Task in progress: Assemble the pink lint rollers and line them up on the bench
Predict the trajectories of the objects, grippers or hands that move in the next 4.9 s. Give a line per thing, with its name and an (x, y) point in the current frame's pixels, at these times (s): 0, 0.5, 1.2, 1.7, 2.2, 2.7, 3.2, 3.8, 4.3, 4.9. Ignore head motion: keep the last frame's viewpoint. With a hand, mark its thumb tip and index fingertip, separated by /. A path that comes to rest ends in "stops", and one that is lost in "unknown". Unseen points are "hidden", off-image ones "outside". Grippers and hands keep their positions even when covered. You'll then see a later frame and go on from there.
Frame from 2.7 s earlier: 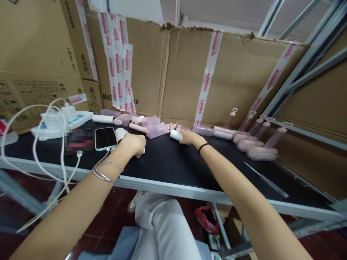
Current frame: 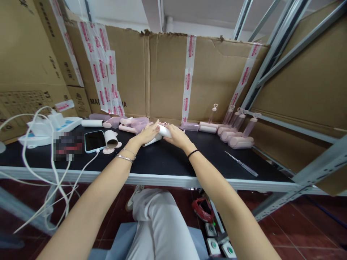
white lint roll: (164, 131) (169, 122) (183, 112) (181, 120) (180, 121) (177, 122) (169, 126) (155, 118) (154, 118) (160, 122)
white lint roll: (153, 139) (153, 139) (153, 139) (153, 139) (153, 139) (153, 139) (153, 139) (160, 139) (170, 136) (165, 147)
round pink end cap: hidden hidden (160, 108) (169, 123) (169, 123) (168, 124) hidden hidden hidden hidden
right hand: (165, 138)/(164, 125) (169, 128)/(171, 117) (177, 118)/(184, 111) (179, 116)/(178, 118) (179, 117)/(177, 119) (178, 117)/(173, 120) (166, 123)/(164, 129) (156, 146)/(156, 135) (173, 133)/(174, 132) (179, 134)/(180, 134)

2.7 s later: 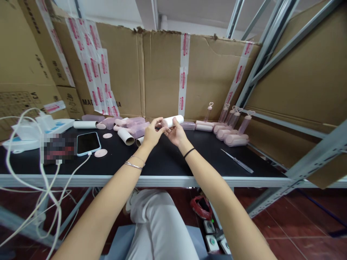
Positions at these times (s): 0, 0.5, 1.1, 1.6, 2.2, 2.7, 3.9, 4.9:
white lint roll: (173, 121) (165, 126) (150, 118) (149, 119) (155, 122) (150, 129) (162, 121) (168, 127)
white lint roll: (140, 142) (140, 142) (155, 140) (165, 136) (158, 150) stops
pink roller frame: hidden hidden (171, 131) (171, 131) (171, 133) (158, 130) (169, 128) (172, 135)
left hand: (167, 129)/(164, 119) (174, 141)/(161, 114) (141, 112)/(146, 111) (144, 112)/(148, 113) (153, 116)/(154, 116) (148, 120)/(150, 122) (169, 126)/(162, 116) (176, 137)/(168, 116)
right hand: (173, 117)/(169, 120) (161, 123)/(160, 129) (152, 146)/(152, 136) (169, 133)/(170, 131) (175, 134)/(176, 133) (166, 135)/(164, 132) (177, 122)/(173, 113) (178, 115)/(176, 118)

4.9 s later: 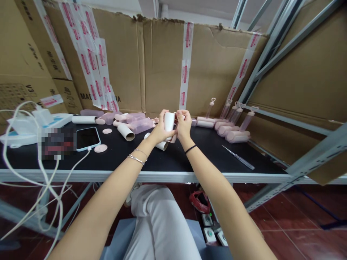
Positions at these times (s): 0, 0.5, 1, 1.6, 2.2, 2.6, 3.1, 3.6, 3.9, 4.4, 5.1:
white lint roll: (169, 123) (171, 123) (171, 123) (168, 127) (169, 129) (169, 129) (169, 131) (161, 124) (176, 117) (175, 115) (163, 118)
pink roller frame: (175, 130) (174, 130) (172, 131) (172, 128) (174, 131) (171, 129) (173, 131) (164, 119) (182, 116) (182, 115) (171, 116)
translucent purple roller cover: (143, 126) (143, 126) (143, 126) (143, 126) (143, 126) (143, 126) (143, 126) (143, 126) (147, 124) (160, 111) (159, 118)
left hand: (177, 133)/(169, 111) (178, 132)/(172, 113) (178, 132)/(171, 114) (169, 114)/(167, 116) (171, 115)/(167, 117) (171, 117)/(165, 113) (172, 119)/(168, 112) (153, 112)/(153, 112) (147, 131)/(143, 122) (154, 112)/(155, 114) (160, 114)/(157, 115)
right hand: (180, 110)/(178, 113) (181, 110)/(180, 114) (180, 111)/(180, 115) (175, 111)/(175, 114) (175, 110)/(174, 115) (179, 109)/(171, 113) (176, 111)/(169, 116) (163, 122)/(166, 126) (178, 115)/(177, 120) (177, 115)/(175, 119) (168, 115)/(168, 120)

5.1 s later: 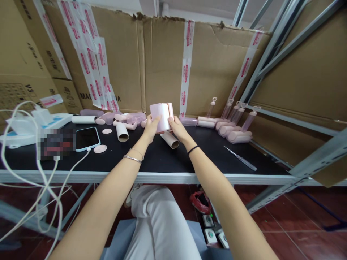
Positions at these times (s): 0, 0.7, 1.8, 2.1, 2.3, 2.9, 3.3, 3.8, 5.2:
white lint roll: (163, 118) (147, 114) (164, 121) (165, 121) (165, 121) (166, 122) (167, 122) (166, 122) (207, 127)
pink roller frame: (171, 116) (152, 111) (171, 120) (172, 120) (172, 120) (173, 121) (174, 122) (175, 120) (206, 124)
translucent purple roller cover: (159, 118) (141, 113) (159, 119) (162, 118) (162, 119) (163, 119) (164, 119) (162, 119) (205, 129)
pink tube with heart top: hidden (181, 115) (193, 119) (195, 118) (197, 118) (198, 121) (197, 120) (198, 116) (214, 111)
left hand: (160, 114)/(157, 115) (147, 111)/(147, 113) (165, 117)/(164, 117) (167, 118)/(167, 118) (167, 118)/(167, 117) (168, 119)/(168, 119) (169, 120)/(169, 118) (171, 120)/(169, 116) (167, 121)/(164, 119)
right hand: (168, 115)/(168, 120) (179, 114)/(178, 110) (183, 115)/(184, 118) (182, 115)/(184, 119) (182, 117)/(185, 119) (184, 116)/(188, 118) (182, 117)/(186, 119) (184, 116)/(186, 117) (209, 117)/(212, 114)

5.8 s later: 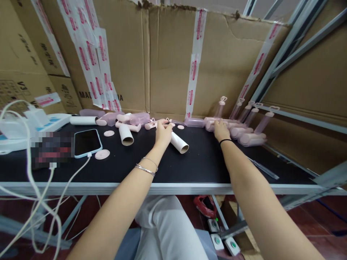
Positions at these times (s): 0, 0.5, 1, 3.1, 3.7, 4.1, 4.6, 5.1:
white lint roll: (179, 143) (179, 143) (179, 143) (176, 129) (174, 133) (177, 131) (183, 127) (186, 127)
pink roller frame: (211, 122) (219, 124) stops
translucent purple roller cover: (211, 129) (220, 129) stops
translucent purple roller cover: (195, 123) (195, 123) (190, 125) (188, 141) stops
round pink end cap: (102, 154) (102, 154) (102, 154) (102, 154) (102, 154) (115, 153) (131, 152) (139, 146)
round pink end cap: (171, 125) (171, 126) (170, 126) (167, 126) (173, 123) (177, 122) (182, 119) (191, 117)
left hand: (172, 125)/(169, 122) (171, 127)/(168, 124) (169, 127)/(166, 123) (165, 120)/(166, 124) (169, 120)/(175, 123) (141, 137)/(135, 131) (125, 158)/(128, 157) (143, 147)/(137, 145)
right hand: (217, 129)/(215, 124) (197, 122)/(193, 118) (191, 130)/(192, 122) (176, 136)/(173, 123) (174, 140)/(172, 126) (174, 136)/(170, 124) (178, 128)/(180, 117) (185, 123)/(190, 114)

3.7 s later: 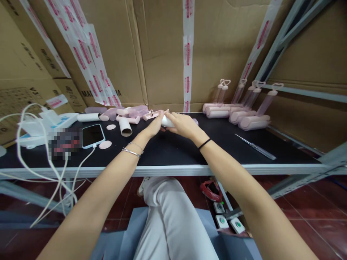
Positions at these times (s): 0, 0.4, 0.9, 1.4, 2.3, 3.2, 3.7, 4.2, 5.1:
white lint roll: (168, 121) (170, 119) (175, 115) (177, 114) (172, 109) (172, 106) (146, 113) (151, 114) (141, 116)
translucent purple roller cover: (195, 122) (195, 122) (195, 122) (195, 122) (195, 122) (195, 122) (180, 126) (173, 121) (193, 124)
round pink end cap: (105, 144) (116, 143) (128, 141) (137, 136) (164, 108) hidden hidden hidden hidden
round pink end cap: (165, 112) (168, 110) (173, 107) (181, 104) hidden hidden (150, 118) hidden hidden
left hand: (162, 109)/(169, 112) (136, 127)/(131, 122) (124, 147)/(126, 146) (140, 137)/(135, 136) (165, 109)/(165, 94) (172, 111)/(162, 93) (136, 100)/(144, 104) (150, 103)/(144, 101) (134, 108)/(127, 111)
right hand: (168, 128)/(165, 115) (166, 124)/(163, 113) (170, 116)/(171, 106) (175, 110)/(181, 101) (180, 101)/(179, 104) (179, 102)/(180, 107) (178, 126)/(179, 114) (170, 116)/(176, 112) (163, 111)/(160, 109)

